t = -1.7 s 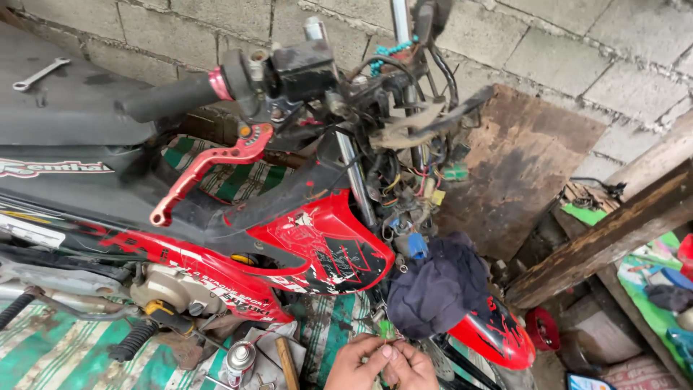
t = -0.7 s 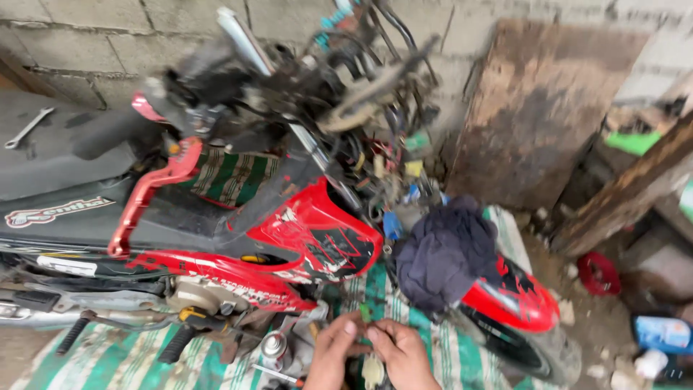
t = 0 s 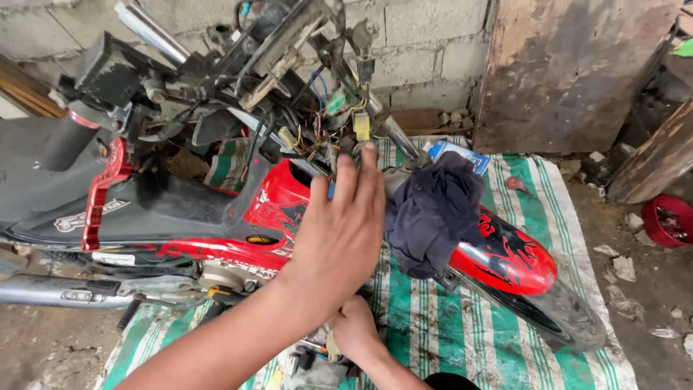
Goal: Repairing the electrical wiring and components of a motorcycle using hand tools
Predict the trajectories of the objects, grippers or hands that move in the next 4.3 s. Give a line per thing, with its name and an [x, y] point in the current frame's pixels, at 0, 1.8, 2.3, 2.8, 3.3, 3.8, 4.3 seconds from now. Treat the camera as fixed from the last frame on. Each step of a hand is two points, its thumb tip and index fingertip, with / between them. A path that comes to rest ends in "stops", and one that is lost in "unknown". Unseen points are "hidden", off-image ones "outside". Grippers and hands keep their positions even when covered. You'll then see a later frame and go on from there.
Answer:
cream round switch with wires and green connector: [332, 344] hidden hidden [359, 329] [347, 336] stops
left hand: [372, 210]/[369, 161] [355, 246]/[328, 202] [364, 241]/[339, 201] [372, 238]/[338, 197] [371, 240]/[341, 198] [365, 237]/[337, 199] [366, 236]/[337, 199]

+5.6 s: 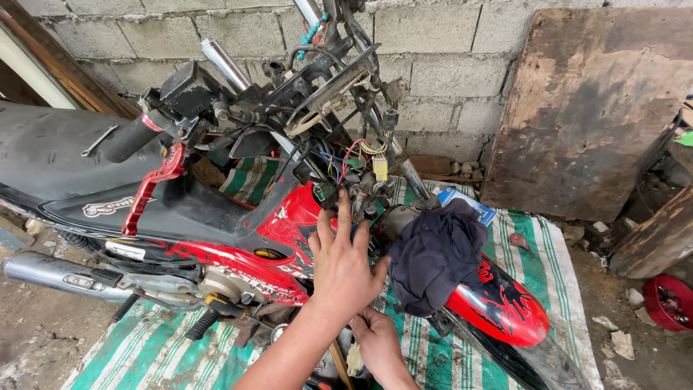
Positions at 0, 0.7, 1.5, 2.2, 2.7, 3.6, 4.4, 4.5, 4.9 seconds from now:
cream round switch with wires and green connector: [354, 356] [354, 357] [370, 344] [343, 354] [342, 361] [344, 360] [346, 361] [347, 360] [331, 370]
left hand: [384, 260]/[363, 223] [383, 256]/[361, 221] [325, 307]/[324, 298] [334, 312]/[339, 289] [326, 299]/[340, 303] [327, 301]/[341, 303] [317, 297]/[323, 282] [307, 291]/[314, 279] [340, 317]/[347, 305]
right hand: [353, 319]/[346, 324] [352, 318]/[343, 318] [380, 303]/[374, 308] [358, 318]/[357, 332] [351, 330]/[352, 348] [352, 326]/[352, 347] [359, 320]/[355, 338] [360, 322]/[355, 337] [344, 333]/[344, 351]

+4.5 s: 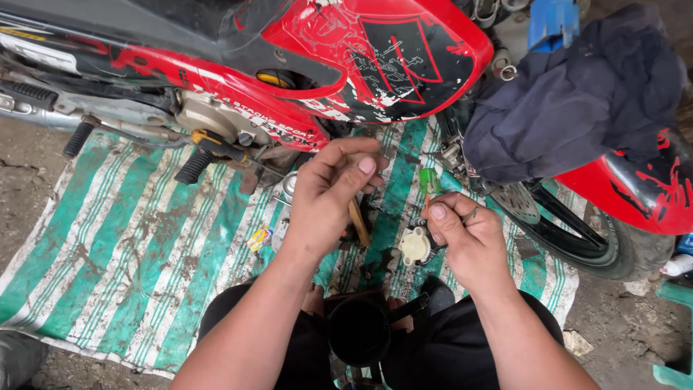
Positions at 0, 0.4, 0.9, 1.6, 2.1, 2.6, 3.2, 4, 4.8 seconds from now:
cream round switch with wires and green connector: [415, 246] [398, 259] [404, 246] [401, 252] [398, 273] [397, 283] [380, 285] [396, 273] [400, 274]
small yellow-handled screwdriver: [468, 217] [453, 224] [459, 218] [446, 243] [439, 258] [433, 272] [420, 266] [435, 256] [443, 258]
left hand: [371, 162]/[376, 145] [417, 199]/[419, 182] [315, 157]/[322, 145] [261, 150]/[266, 143] [277, 180]/[276, 168] [363, 248]/[360, 209] [380, 242]/[378, 220] [282, 190]/[288, 178] [345, 276]/[340, 283]
right hand: [434, 204]/[424, 220] [413, 217]/[411, 237] [425, 205]/[418, 222] [426, 209]/[423, 216] [424, 234]/[424, 243] [413, 245]/[414, 252] [398, 244]/[392, 248] [419, 237]/[412, 237] [433, 240]/[426, 239]

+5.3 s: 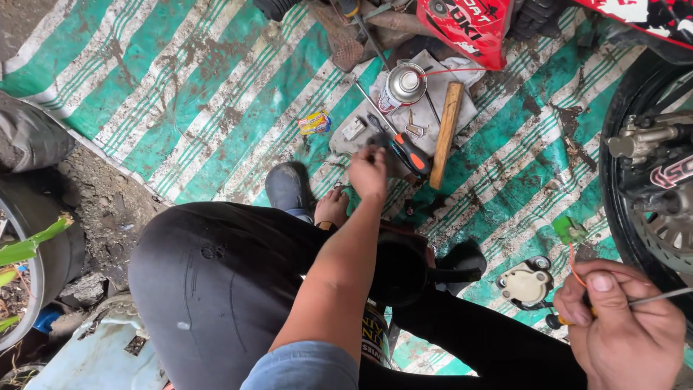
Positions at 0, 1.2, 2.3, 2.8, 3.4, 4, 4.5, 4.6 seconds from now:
cream round switch with wires and green connector: [524, 285] [510, 278] [501, 274] [499, 275] [542, 284] [632, 311] [652, 321] [662, 325]
small yellow-handled screwdriver: [612, 308] [594, 297] [572, 291] [570, 283] [625, 284] outside outside outside
tiny metal wire terminal: hidden hidden hidden hidden [531, 40] outside outside outside
small white rectangular piece: [353, 128] [332, 125] [424, 116] stops
small black plastic block: [376, 142] [401, 116] stops
left hand: [381, 152]/[376, 151] [340, 130]/[333, 124] [354, 134]/[352, 123] [355, 132]/[352, 129] [526, 53]/[516, 22] outside outside outside
right hand: [600, 277]/[586, 270] [564, 272]/[555, 265] [539, 267]/[527, 258] [540, 260]/[522, 252] [597, 243]/[575, 239] outside/[691, 278] outside outside

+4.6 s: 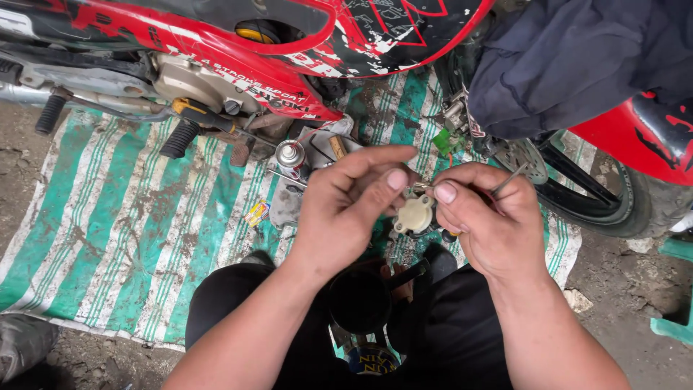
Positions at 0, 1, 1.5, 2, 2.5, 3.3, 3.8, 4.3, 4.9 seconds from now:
small yellow-handled screwdriver: [485, 199] [495, 203] [498, 204] [488, 205] [489, 207] [496, 207] [495, 207] [493, 208] [489, 204]
tiny metal wire terminal: [420, 187] [426, 192] [427, 189] [421, 192] [422, 193] [424, 191] [423, 190] [424, 195] [407, 181]
left hand: [403, 181]/[412, 159] [414, 201]/[415, 182] [410, 198]/[413, 165] [409, 194]/[408, 171] [412, 195]/[409, 174] [412, 200]/[413, 178] [411, 211]/[419, 177] [414, 210]/[418, 183] [393, 188]/[411, 178]
right hand: [442, 191]/[435, 189] [449, 203]/[442, 194] [455, 199]/[447, 193] [430, 211]/[429, 190] [431, 211]/[430, 197] stops

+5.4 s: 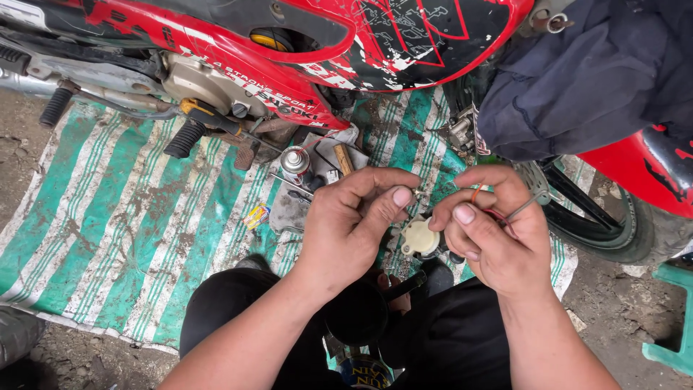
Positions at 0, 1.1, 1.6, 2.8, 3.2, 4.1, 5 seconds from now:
cream round switch with wires and green connector: [420, 237] [414, 235] [415, 232] [414, 239] [405, 276] [362, 244] hidden
small yellow-handled screwdriver: [500, 224] [485, 224] [489, 217] [475, 214] [464, 249] [414, 218] [405, 220]
tiny metal wire terminal: [417, 192] [420, 207] [420, 191] [410, 196] hidden hidden hidden
left hand: [404, 197]/[414, 184] [401, 215]/[416, 200] [405, 198]/[411, 175] [404, 209]/[413, 189] [396, 187]/[401, 169] [370, 166]/[376, 155] [280, 122]/[288, 117]
right hand: [464, 212]/[464, 177] [440, 222]/[433, 212] [447, 211]/[439, 202] [440, 204]/[428, 204] [429, 267]/[426, 275] [390, 211]/[388, 206] [389, 219]/[390, 210]

